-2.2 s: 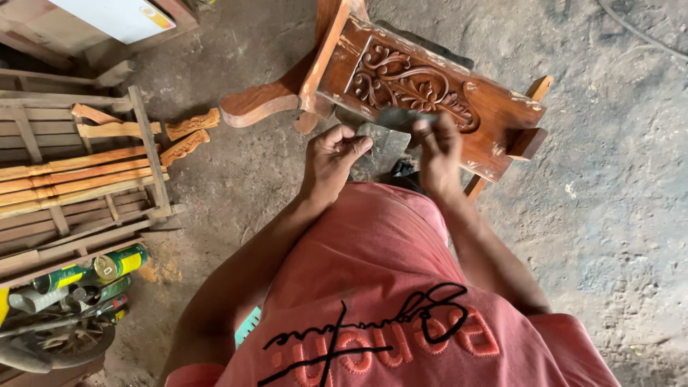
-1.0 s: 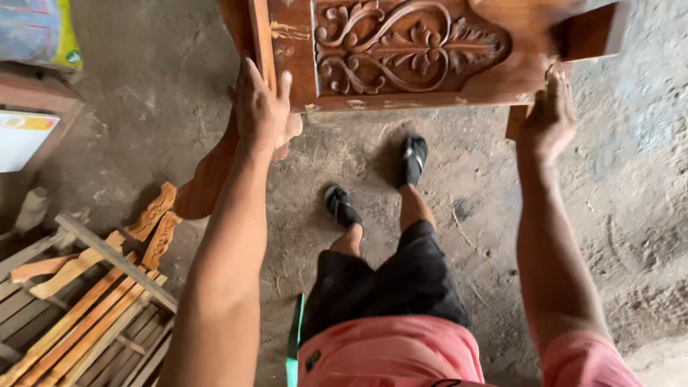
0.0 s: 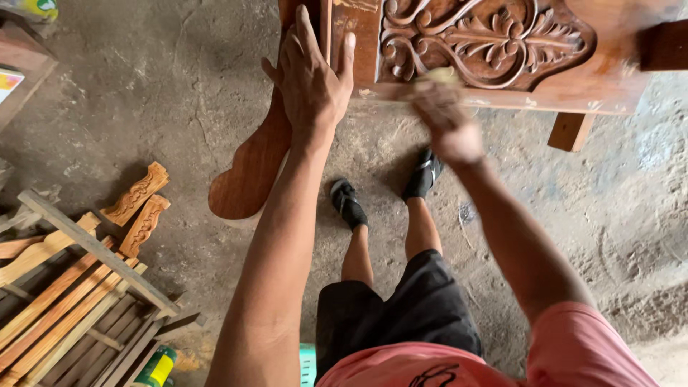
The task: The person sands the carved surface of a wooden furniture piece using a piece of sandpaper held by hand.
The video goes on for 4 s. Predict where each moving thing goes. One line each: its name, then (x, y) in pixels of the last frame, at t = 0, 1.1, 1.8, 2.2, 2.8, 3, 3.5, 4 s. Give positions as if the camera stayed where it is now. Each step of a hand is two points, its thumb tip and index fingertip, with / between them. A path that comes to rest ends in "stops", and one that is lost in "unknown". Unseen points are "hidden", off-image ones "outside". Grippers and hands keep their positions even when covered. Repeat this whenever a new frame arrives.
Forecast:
folded piece of sandpaper: (436, 86) (368, 65) (379, 75) (415, 80) (385, 70) (487, 82) (488, 90) (430, 76)
left hand: (347, 40)/(295, 6) (348, 25)/outside (342, 25)/outside (341, 23)/outside (335, 19)/outside (336, 22)/outside (335, 23)/outside (350, 19)/outside
right hand: (423, 112)/(407, 99) (374, 84)/(364, 84) (371, 92)/(368, 79) (402, 97)/(386, 88) (394, 85)/(377, 62) (472, 100)/(444, 78) (453, 91)/(443, 89) (396, 90)/(386, 88)

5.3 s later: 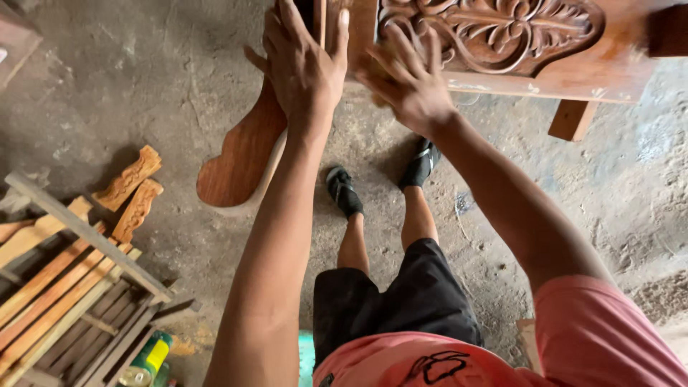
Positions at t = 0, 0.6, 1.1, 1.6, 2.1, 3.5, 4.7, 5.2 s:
folded piece of sandpaper: (391, 71) (414, 90) (451, 100) (472, 101) (462, 98) (605, 61) (561, 53) (595, 46)
left hand: (342, 25)/outside (345, 22)/outside (348, 24)/outside (338, 31)/(285, 4) (340, 60)/(301, 28) (462, 50)/outside (467, 44)/outside (461, 49)/outside
right hand: (383, 91)/(361, 85) (394, 97)/(386, 84) (430, 99)/(423, 84) (460, 107)/(450, 92) (464, 110)/(457, 87) (566, 70)/(559, 39) (559, 64)/(551, 41) (578, 50)/(573, 27)

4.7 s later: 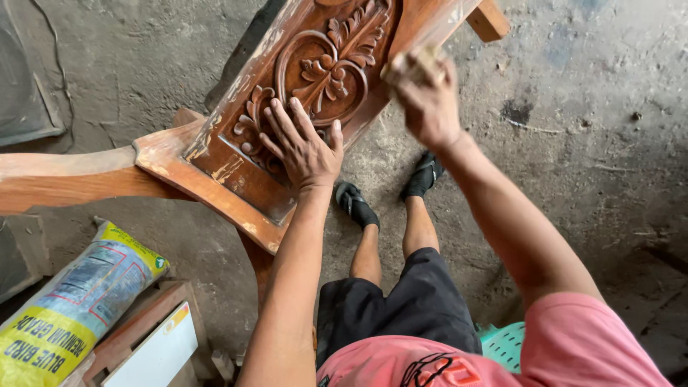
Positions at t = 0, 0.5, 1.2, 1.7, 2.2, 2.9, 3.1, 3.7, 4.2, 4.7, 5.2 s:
folded piece of sandpaper: (417, 69) (446, 37) (407, 83) (437, 55) (412, 82) (364, 154) (391, 176) (318, 84) (238, 29) (256, 10) outside
left hand: (336, 120)/(291, 97) (335, 125)/(292, 102) (336, 125)/(293, 101) (332, 124)/(289, 100) (333, 120)/(288, 97) (330, 123)/(290, 96) (334, 126)/(294, 97) (313, 89)/(318, 94) (260, 27)/outside (289, 19)/outside (302, 12)/outside
right hand: (423, 76)/(399, 69) (437, 47)/(412, 42) (407, 85)/(387, 71) (422, 65)/(410, 71) (412, 95)/(390, 93) (362, 175)/(348, 163) (397, 175)/(393, 163) (338, 70)/(352, 68) (334, 42)/outside (335, 47)/(350, 3) (331, 51)/(345, 6)

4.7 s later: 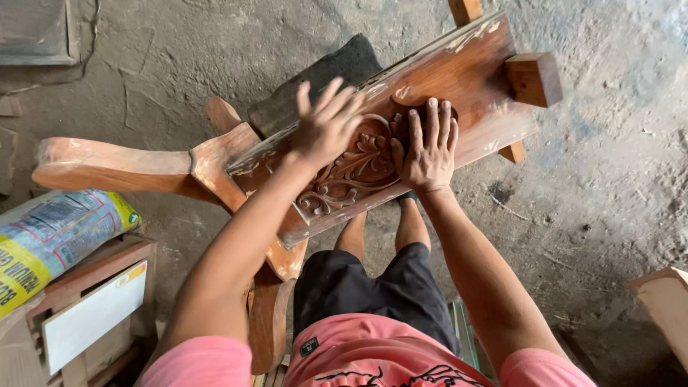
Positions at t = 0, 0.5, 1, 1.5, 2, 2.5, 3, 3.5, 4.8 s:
folded piece of sandpaper: (335, 103) (358, 96) (350, 98) (378, 103) (348, 101) (427, 73) (465, 39) (493, 31) hidden
left hand: (361, 114)/(363, 96) (373, 108)/(378, 89) (346, 119)/(351, 93) (386, 119)/(382, 99) (353, 114)/(357, 99) (431, 85)/(437, 70) (450, 60)/(459, 40) (487, 53)/(501, 27) (481, 36)/(475, 37)
right hand: (395, 141)/(415, 110) (392, 143)/(411, 112) (387, 148)/(403, 115) (404, 144)/(408, 114) (401, 143)/(410, 116) (407, 145)/(424, 116) (411, 145)/(431, 118) (406, 151)/(428, 122) (415, 146)/(431, 118)

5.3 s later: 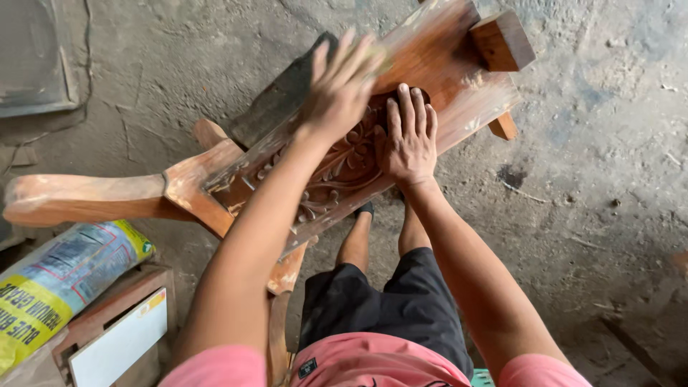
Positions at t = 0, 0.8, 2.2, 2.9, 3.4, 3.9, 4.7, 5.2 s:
folded piece of sandpaper: (363, 58) (231, 153) (293, 85) (227, 136) (212, 141) (219, 133) (219, 130) (229, 122)
left hand: (372, 72)/(382, 51) (251, 147)/(238, 129) (264, 171)/(247, 174) (267, 173)/(240, 177) (274, 174)/(247, 176) (274, 173)/(248, 176) (274, 174)/(247, 176) (270, 172)/(241, 177)
right hand: (379, 129)/(393, 99) (377, 122)/(395, 94) (290, 93)/(279, 81) (225, 143)/(214, 145) (215, 152)/(202, 142) (230, 136)/(210, 146) (226, 141)/(212, 142) (233, 137)/(217, 140)

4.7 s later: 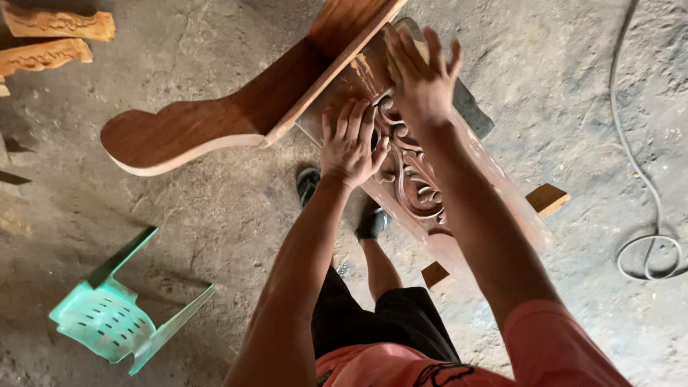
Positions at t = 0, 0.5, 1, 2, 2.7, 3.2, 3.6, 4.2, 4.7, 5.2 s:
folded piece of sandpaper: (413, 58) (429, 77) (399, 45) (395, 55) (394, 46) (418, 94) (421, 81) (421, 73) (420, 67) (393, 36)
right hand: (399, 65)/(395, 46) (405, 74)/(404, 59) (380, 43)/(388, 25) (391, 67)/(390, 40) (398, 61)/(383, 32) (413, 95)/(407, 66) (416, 70)/(406, 45) (406, 77)/(403, 68) (407, 59)/(403, 49) (390, 49)/(396, 32)

